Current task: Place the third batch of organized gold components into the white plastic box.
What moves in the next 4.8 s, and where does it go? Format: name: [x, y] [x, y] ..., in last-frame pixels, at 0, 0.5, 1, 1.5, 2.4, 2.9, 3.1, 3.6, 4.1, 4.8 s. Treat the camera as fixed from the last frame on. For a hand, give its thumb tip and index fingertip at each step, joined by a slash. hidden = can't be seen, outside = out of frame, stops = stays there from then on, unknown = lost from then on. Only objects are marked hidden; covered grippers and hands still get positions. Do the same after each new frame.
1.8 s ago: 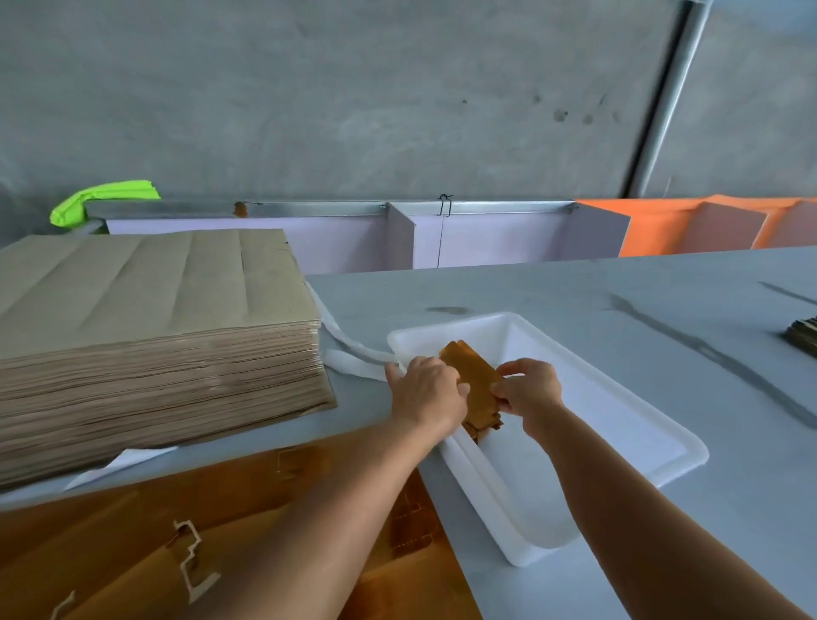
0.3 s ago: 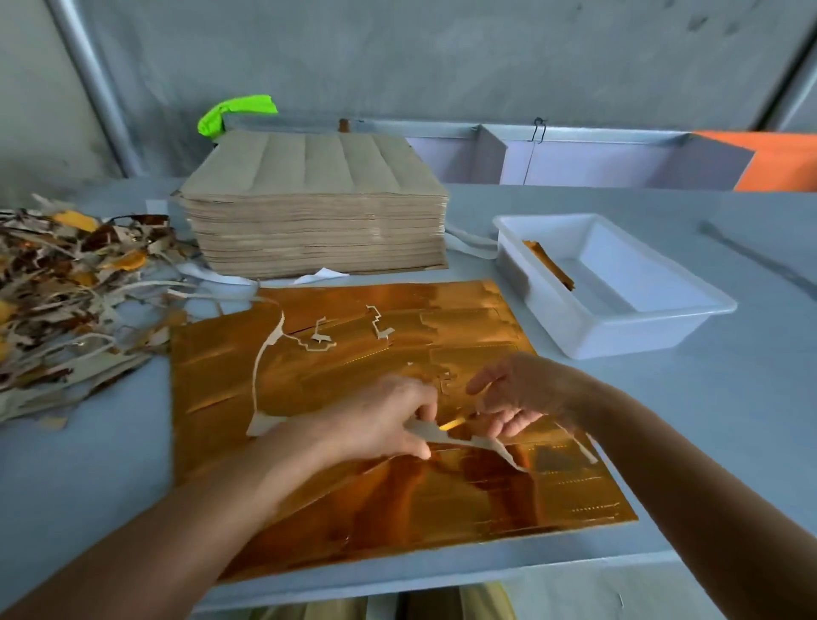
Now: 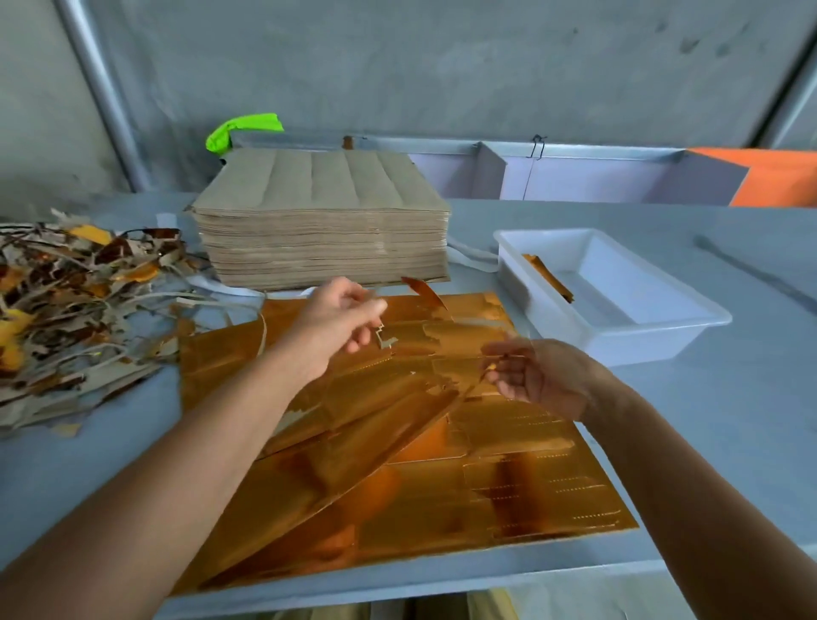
stack of gold foil cutouts: hidden hidden hidden hidden [535, 390] [509, 349] [488, 346] [487, 346] [539, 353] [585, 365]
die-cut gold foil sheet with trim: [364, 428] [361, 437] [354, 421] [355, 417] [395, 422] [404, 419] [411, 414] [399, 411] [405, 406] [393, 417]
left hand: [380, 307]/[375, 299] [359, 336]/[339, 320] [442, 374]/[457, 348] [426, 346]/[444, 344] [375, 364]/[370, 386] [426, 308]/[441, 306] [437, 306]/[452, 305] [339, 258]/[360, 267] [372, 320]/[369, 342] [435, 418]/[420, 372]
right hand: [497, 338]/[477, 354] [451, 426]/[458, 431] [466, 354]/[461, 359] [414, 387]/[421, 370] [572, 389]/[559, 384] [532, 316]/[510, 301] [465, 326]/[463, 320] [509, 332]/[506, 349] [570, 352]/[555, 354] [616, 371]/[605, 364]

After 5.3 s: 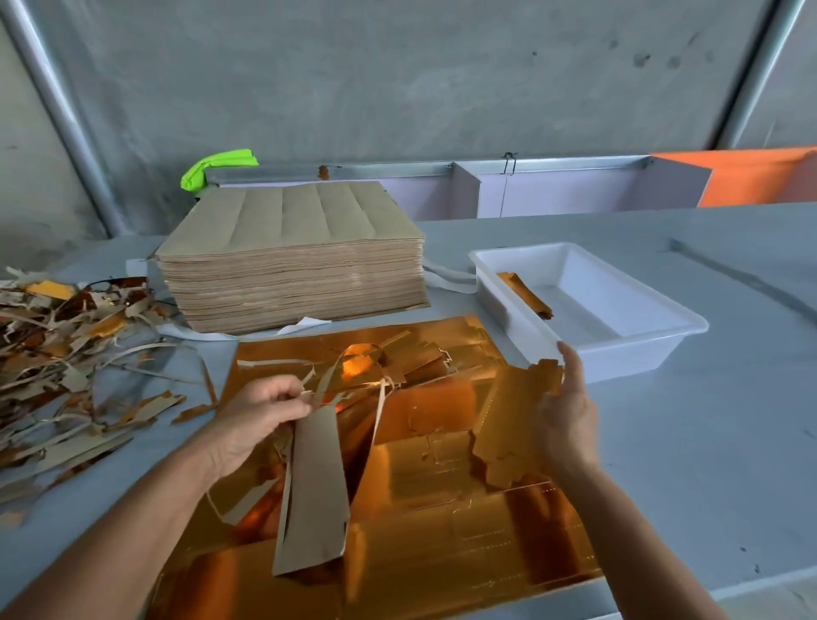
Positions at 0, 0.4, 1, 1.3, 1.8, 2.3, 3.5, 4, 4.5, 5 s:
stack of gold foil cutouts: [514, 419] [423, 414] [408, 360] [410, 363] [468, 358] [481, 346] [417, 387] [467, 356] [454, 405] [451, 408]
die-cut gold foil sheet with trim: [325, 454] [324, 452] [362, 458] [355, 476] [346, 479] [356, 482] [354, 491] [329, 491] [325, 517] [332, 544]
left hand: [313, 408]/[312, 415] [319, 422]/[316, 431] [386, 340]/[370, 279] [387, 343]/[383, 333] [376, 438]/[372, 434] [374, 383]/[380, 375] [380, 394]/[382, 388] [304, 358]/[308, 356] [323, 373]/[320, 328] [341, 550]/[343, 448]
right hand: [558, 395]/[555, 342] [444, 355]/[450, 387] [419, 355]/[414, 363] [419, 342]/[415, 355] [487, 338]/[480, 346] [502, 323]/[497, 344] [415, 337]/[417, 374] [475, 320]/[478, 329] [462, 369]/[493, 320] [461, 384]/[473, 361]

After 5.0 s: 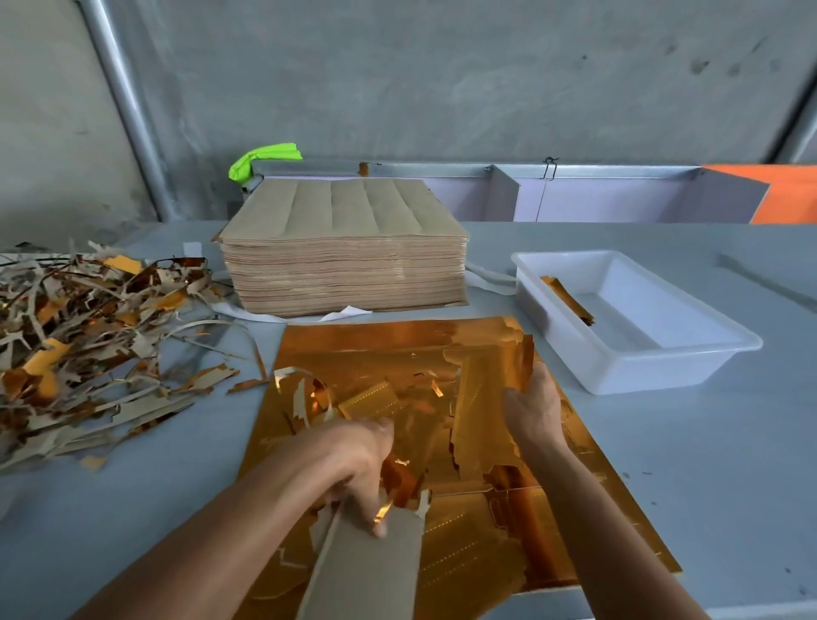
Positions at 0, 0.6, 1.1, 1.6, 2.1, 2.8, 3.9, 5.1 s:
stack of gold foil cutouts: [490, 403] [485, 408] [505, 409] [497, 408] [490, 402] [468, 365] [458, 423] [548, 402]
die-cut gold foil sheet with trim: [373, 518] [366, 490] [361, 494] [346, 476] [339, 454] [373, 435] [367, 447] [356, 437]
left hand: [383, 524]/[385, 431] [360, 342]/[357, 330] [395, 445]/[390, 371] [389, 426]/[375, 375] [364, 409]/[358, 405] [428, 316]/[427, 329] [442, 372]/[458, 360] [379, 390]/[381, 392]
right hand: [502, 380]/[515, 359] [507, 381]/[498, 337] [526, 389]/[519, 365] [515, 388]/[508, 366] [508, 378]/[495, 363] [455, 347]/[451, 363] [437, 381]/[427, 411] [557, 388]/[593, 344]

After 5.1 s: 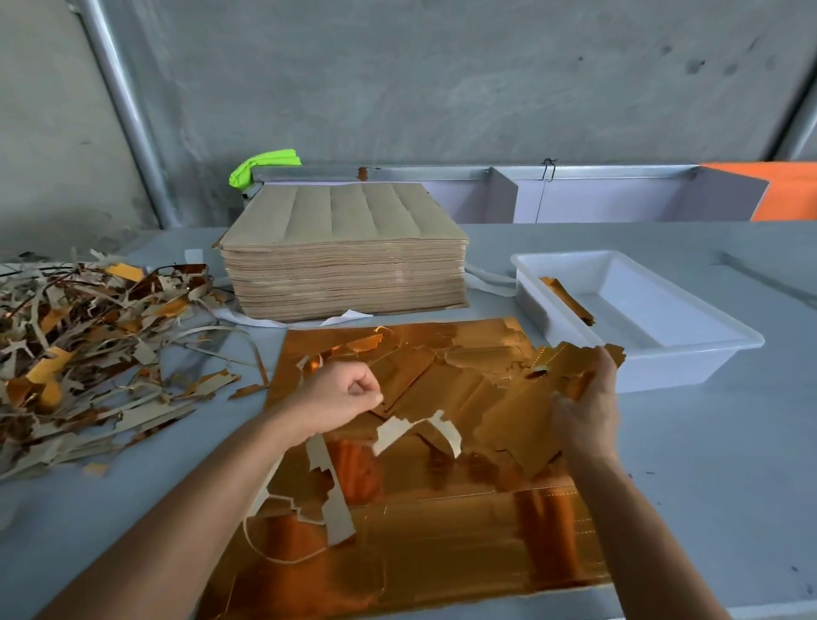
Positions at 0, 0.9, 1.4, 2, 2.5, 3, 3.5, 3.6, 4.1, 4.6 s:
stack of gold foil cutouts: [549, 403] [597, 361] [624, 345] [519, 377] [527, 397] [472, 377] [514, 360] [558, 354] [494, 390] [502, 402]
die-cut gold foil sheet with trim: [357, 441] [387, 434] [381, 434] [370, 424] [368, 434] [357, 439] [347, 447] [346, 446] [352, 453] [357, 454]
left hand: [379, 393]/[382, 395] [462, 446]/[449, 414] [398, 385]/[400, 388] [378, 353]/[380, 353] [406, 357]/[405, 361] [430, 353]/[429, 361] [407, 411]/[410, 407] [390, 410]/[398, 410] [406, 417]/[376, 390] [393, 400]/[374, 398]
right hand: [558, 389]/[593, 344] [608, 361]/[603, 361] [652, 352]/[662, 370] [512, 360]/[517, 360] [527, 387]/[529, 385] [488, 329]/[475, 350] [517, 343]/[519, 342] [558, 345]/[558, 341] [497, 375]/[504, 367] [504, 387]/[507, 379]

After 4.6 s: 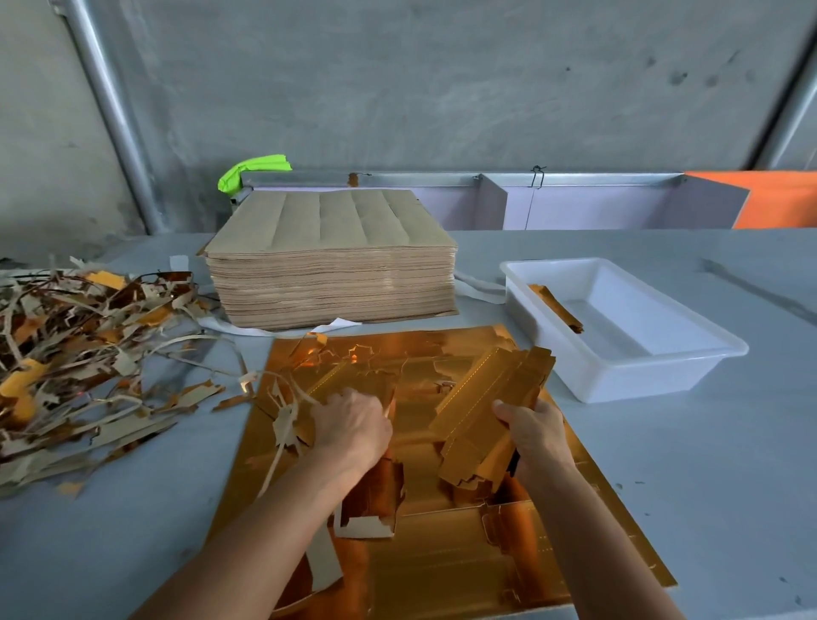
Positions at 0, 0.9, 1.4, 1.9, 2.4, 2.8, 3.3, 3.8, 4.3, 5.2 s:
stack of gold foil cutouts: [492, 413] [469, 376] [451, 352] [421, 374] [440, 387] [501, 356] [528, 350] [443, 375] [454, 369] [517, 380]
die-cut gold foil sheet with trim: [345, 467] [343, 442] [361, 423] [354, 464] [344, 465] [363, 454] [339, 442] [368, 433] [356, 440] [336, 459]
left hand: [382, 411]/[362, 409] [365, 354]/[359, 359] [446, 411]/[442, 396] [426, 379]/[400, 385] [322, 315]/[328, 323] [331, 323]/[320, 339] [378, 380]/[386, 374] [384, 384]/[430, 339] [403, 399]/[423, 396] [385, 457]/[337, 393]
right hand: [493, 397]/[497, 390] [486, 362]/[466, 355] [453, 363]/[459, 388] [421, 374]/[418, 387] [453, 380]/[453, 402] [515, 339]/[502, 345] [548, 344]/[542, 332] [445, 361]/[426, 360] [466, 369]/[455, 375] [533, 370]/[535, 370]

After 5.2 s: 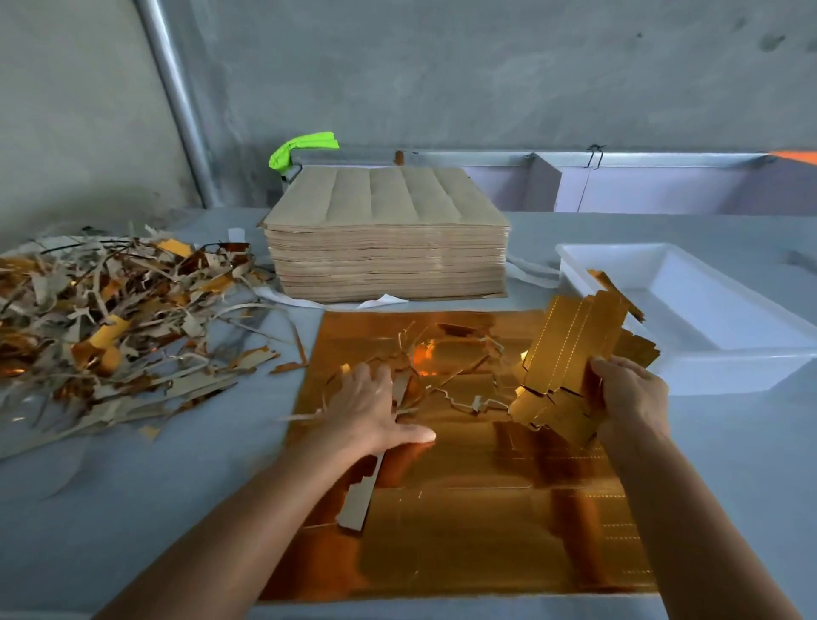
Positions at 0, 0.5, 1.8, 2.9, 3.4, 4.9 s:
stack of gold foil cutouts: [574, 364] [517, 365] [408, 340] [430, 372] [411, 346] [634, 258]
die-cut gold foil sheet with trim: [383, 428] [322, 311] hidden hidden hidden hidden
left hand: [431, 431]/[385, 366] [299, 304]/[299, 302] [416, 324]/[399, 333] [453, 380]/[443, 362] [432, 360]/[422, 350] [612, 256]/[605, 232]
right hand: [592, 355]/[596, 355] [536, 351]/[530, 355] [423, 330]/[418, 304] [449, 297]/[424, 331] [446, 349]/[430, 348] [659, 269]/[659, 258]

